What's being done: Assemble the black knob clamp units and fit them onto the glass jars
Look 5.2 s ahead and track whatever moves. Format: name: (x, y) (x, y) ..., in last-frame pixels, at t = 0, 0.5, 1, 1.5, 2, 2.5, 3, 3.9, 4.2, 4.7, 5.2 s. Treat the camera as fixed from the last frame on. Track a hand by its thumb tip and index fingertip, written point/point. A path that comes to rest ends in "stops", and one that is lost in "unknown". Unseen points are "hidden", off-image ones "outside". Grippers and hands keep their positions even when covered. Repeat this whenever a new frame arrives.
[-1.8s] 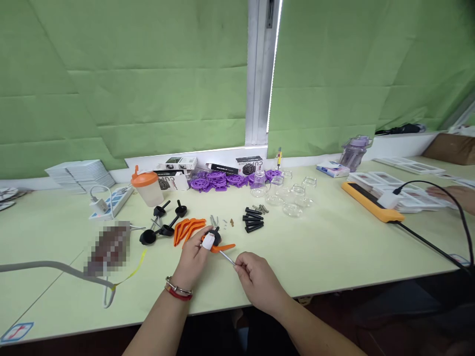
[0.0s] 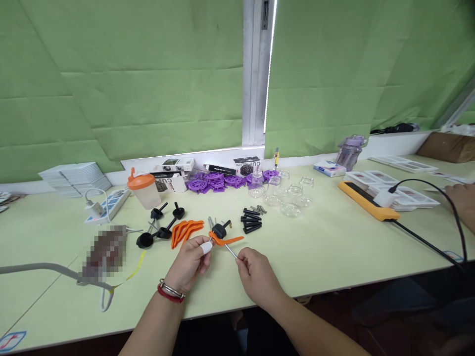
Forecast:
black knob with metal rod: (219, 230) (226, 216) (222, 222) (211, 221) (233, 211) (234, 215) (232, 218) (164, 209) hidden hidden hidden
orange lever handle: (226, 241) (232, 231) (232, 241) (220, 248) (202, 257) (200, 230) (188, 239) stops
black knob with metal rod: (178, 213) (178, 213) (178, 213) (178, 213) (178, 213) (178, 213) (178, 213) (178, 213) (178, 213) (181, 213) (175, 194)
left hand: (215, 242)/(214, 246) (207, 236)/(205, 226) (204, 228)/(204, 229) (222, 239)/(217, 234) (207, 234)/(206, 228) (195, 234)/(197, 230) (220, 232)/(225, 226) (165, 217)/(165, 212) (169, 219)/(168, 216) (177, 209)/(178, 200) (168, 195)/(172, 191)
right hand: (241, 260)/(241, 268) (248, 244)/(248, 250) (245, 247)/(244, 253) (229, 256)/(226, 259) (230, 218)/(227, 203) (237, 221)/(231, 210) (231, 223)/(226, 209) (229, 222)/(227, 205) (230, 222)/(227, 206) (229, 223)/(226, 209) (229, 223)/(226, 210)

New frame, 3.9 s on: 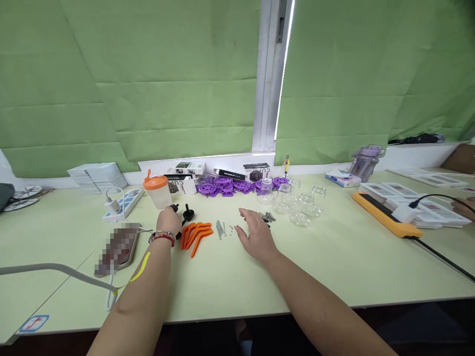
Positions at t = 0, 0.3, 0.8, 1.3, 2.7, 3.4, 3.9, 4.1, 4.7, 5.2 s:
black knob with metal rod: (189, 215) (189, 215) (192, 214) (189, 196) (209, 223) (212, 225) (217, 229) stops
left hand: (176, 216)/(176, 212) (180, 219)/(179, 216) (187, 210)/(189, 201) (181, 195)/(184, 192) (214, 210)/(210, 217) (218, 214)/(214, 219) (224, 218)/(221, 223) (224, 218)/(222, 224) (226, 220)/(225, 227) (224, 219)/(224, 230)
right hand: (238, 226)/(238, 210) (239, 226)/(237, 210) (238, 227)/(236, 213) (238, 227)/(236, 214) (239, 232)/(239, 234) (242, 233)/(238, 238) (250, 215)/(250, 216) stops

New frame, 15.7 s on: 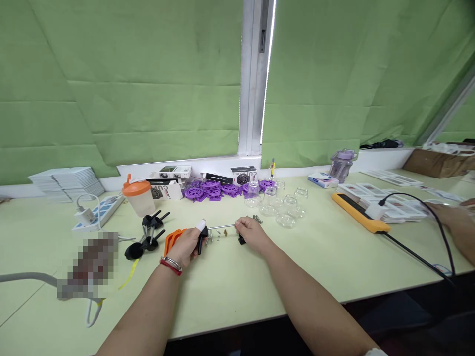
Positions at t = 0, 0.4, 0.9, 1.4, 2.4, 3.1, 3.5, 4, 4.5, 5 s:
black knob with metal rod: (203, 234) (203, 235) (203, 234) (203, 234) (201, 234) (199, 232) (212, 201) (209, 207) stops
left hand: (206, 221)/(207, 238) (206, 222)/(207, 239) (207, 223)/(207, 239) (207, 223)/(207, 239) (205, 222)/(205, 239) (205, 220)/(204, 237) (180, 219)/(180, 225) (189, 232)/(186, 233) (178, 227)/(177, 226) (165, 232)/(164, 233)
right hand: (236, 222)/(237, 230) (234, 226)/(235, 227) (235, 224)/(237, 230) (235, 225)/(237, 232) (234, 225)/(233, 228) (229, 224)/(227, 228) (236, 205)/(235, 208) (232, 208)/(231, 208) (233, 210)/(233, 211) (228, 211)/(227, 209)

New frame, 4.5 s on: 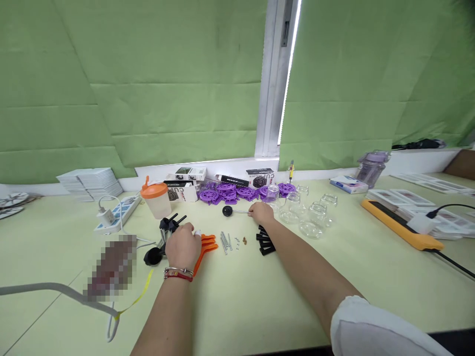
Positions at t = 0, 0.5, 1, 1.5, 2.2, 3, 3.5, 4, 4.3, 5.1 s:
black knob with metal rod: (173, 225) (173, 226) (176, 218) (241, 221) (222, 234) (210, 234) (211, 237) (218, 240) stops
left hand: (197, 232)/(195, 231) (183, 236)/(181, 237) (181, 232)/(181, 233) (226, 238)/(233, 230) (232, 236)/(227, 226) (212, 222)/(215, 228) (218, 228)/(217, 229) (224, 226)/(225, 227) (224, 227)/(224, 234) (226, 229)/(225, 236)
right hand: (250, 215)/(250, 216) (246, 216)/(245, 213) (237, 229)/(232, 228) (246, 220)/(242, 224) (228, 240)/(225, 228) (250, 242)/(246, 247) (251, 232)/(249, 233) (254, 231)/(255, 228) (253, 230)/(255, 230) (252, 232)/(253, 234)

